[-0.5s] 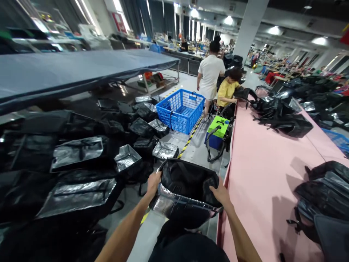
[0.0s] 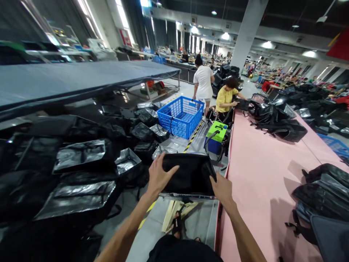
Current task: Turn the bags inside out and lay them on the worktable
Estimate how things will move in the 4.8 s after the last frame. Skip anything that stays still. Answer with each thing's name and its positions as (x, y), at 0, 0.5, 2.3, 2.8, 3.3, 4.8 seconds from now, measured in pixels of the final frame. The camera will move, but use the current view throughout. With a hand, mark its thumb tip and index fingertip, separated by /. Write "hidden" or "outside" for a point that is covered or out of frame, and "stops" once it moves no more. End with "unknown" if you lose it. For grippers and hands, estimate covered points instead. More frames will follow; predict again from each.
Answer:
black cooler bag with silver foil lining: (188, 175) (176, 202) (170, 181) (164, 178) hidden (181, 198)
left hand: (175, 166)/(164, 154) (160, 197)/(160, 184) (158, 186)/(161, 175) unknown
right hand: (210, 176)/(212, 177) (199, 196)/(198, 195) unknown

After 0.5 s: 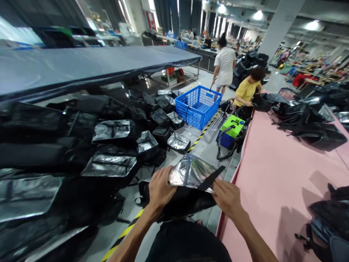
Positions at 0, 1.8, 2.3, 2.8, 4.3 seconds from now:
black cooler bag with silver foil lining: (188, 188) (183, 166) (178, 162) hidden (191, 184)
left hand: (174, 179)/(174, 168) (172, 168)/(175, 158) unknown

